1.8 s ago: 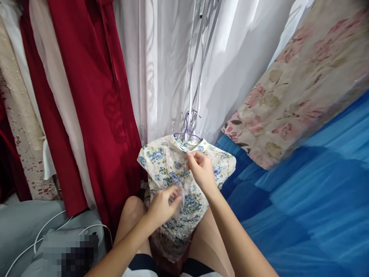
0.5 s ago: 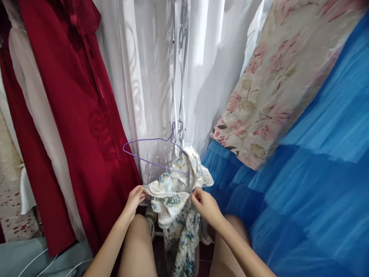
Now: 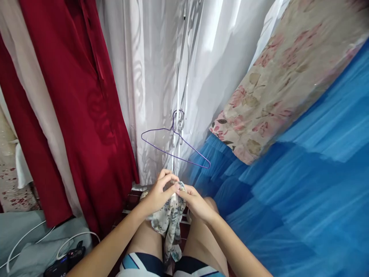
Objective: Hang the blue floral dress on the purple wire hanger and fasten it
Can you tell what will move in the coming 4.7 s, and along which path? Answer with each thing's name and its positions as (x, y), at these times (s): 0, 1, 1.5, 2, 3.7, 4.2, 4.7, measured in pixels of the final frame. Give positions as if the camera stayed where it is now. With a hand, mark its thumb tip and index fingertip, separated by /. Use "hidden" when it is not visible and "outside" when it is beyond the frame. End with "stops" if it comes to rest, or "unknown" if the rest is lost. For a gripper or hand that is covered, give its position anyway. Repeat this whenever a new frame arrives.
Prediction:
blue floral dress: (171, 215) (173, 188) (173, 177) (174, 182) (149, 181) (171, 185) (173, 189)
purple wire hanger: (175, 144) (175, 144) (175, 144) (175, 144) (185, 144) (179, 145) (186, 130)
left hand: (180, 186)/(181, 184) (149, 184)/(142, 190) (139, 135)/(142, 136) (147, 137)/(150, 138) unknown
right hand: (176, 191)/(173, 198) (190, 145)/(188, 148) (192, 144)/(194, 151) (224, 161)/(214, 162) (200, 170)/(205, 148) (211, 169)/(208, 140) (173, 207)/(175, 220)

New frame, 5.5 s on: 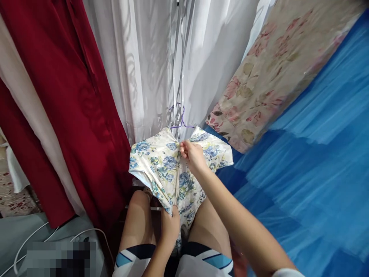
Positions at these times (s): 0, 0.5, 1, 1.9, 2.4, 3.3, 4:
blue floral dress: (178, 175) (176, 171) (178, 175) (177, 170) (188, 185) (224, 239) (176, 177)
right hand: (182, 142)/(182, 148) (185, 129)/(185, 132) (189, 128)/(188, 133) (179, 168)/(182, 176) (192, 188)/(196, 198) (220, 211)/(218, 215) (200, 143)/(198, 144)

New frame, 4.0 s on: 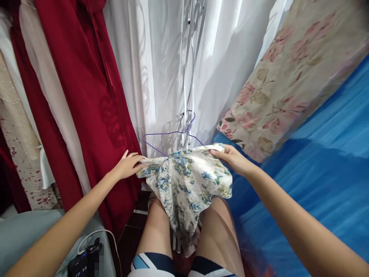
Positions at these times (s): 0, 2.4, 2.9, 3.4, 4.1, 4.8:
blue floral dress: (186, 185) hidden (174, 197) (174, 197) (179, 188) (175, 187)
right hand: (211, 151)/(208, 152) (193, 272)/(184, 264) (187, 213)/(186, 219) (187, 219)/(193, 232) (185, 206)/(190, 222) (184, 143)/(186, 150)

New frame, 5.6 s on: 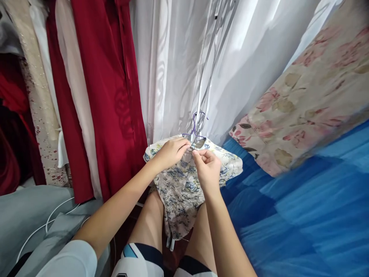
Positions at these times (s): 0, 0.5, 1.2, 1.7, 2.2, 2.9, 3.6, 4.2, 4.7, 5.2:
blue floral dress: (184, 178) (177, 173) (201, 215) (190, 244) (218, 237) (181, 185) (184, 181) (183, 189) (189, 193) (188, 191)
left hand: (190, 147)/(193, 151) (141, 128)/(142, 129) (210, 205)/(213, 215) (203, 212)/(210, 212) (177, 217)/(167, 224) (149, 158)/(151, 158) (153, 147)/(150, 133) (156, 148)/(159, 136) (159, 151)/(164, 145) (157, 152)/(163, 146)
right hand: (194, 150)/(195, 156) (181, 174)/(183, 180) (188, 215)/(189, 211) (202, 223)/(187, 210) (266, 188)/(262, 194) (204, 157)/(202, 154) (200, 160)/(198, 162) (211, 166)/(207, 165) unknown

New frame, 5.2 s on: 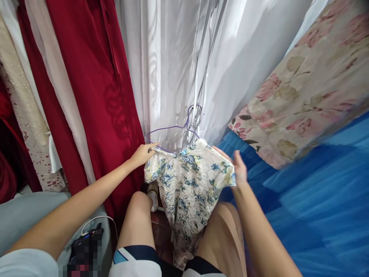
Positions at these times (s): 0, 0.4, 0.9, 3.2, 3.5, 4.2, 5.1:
blue floral dress: (187, 191) (186, 187) (181, 179) (190, 178) (181, 176) (188, 179) (192, 175)
purple wire hanger: (182, 137) (182, 137) (182, 137) (211, 134) (197, 140) (202, 145) (202, 145)
left hand: (154, 151)/(160, 144) (146, 154)/(147, 146) (152, 129)/(156, 127) unknown
right hand: (231, 150)/(211, 151) (213, 162)/(209, 150) (218, 161)/(212, 150) (232, 164)/(239, 142) (227, 164)/(229, 137) (195, 204)/(193, 215) (198, 175)/(198, 184)

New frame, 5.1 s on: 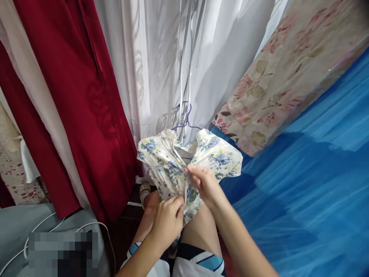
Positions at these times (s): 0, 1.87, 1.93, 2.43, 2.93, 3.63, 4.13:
blue floral dress: (182, 168) (200, 181) (202, 184) (205, 238) (193, 233) (168, 185) (172, 178)
left hand: (180, 208)/(185, 213) (169, 167)/(172, 169) (172, 167)/(175, 170) (209, 237)/(207, 208) unknown
right hand: (187, 167)/(187, 175) (196, 199)/(201, 208) (195, 200)/(199, 207) (181, 239)/(175, 228) (211, 246)/(199, 231) (189, 153)/(192, 158) (189, 158)/(193, 166)

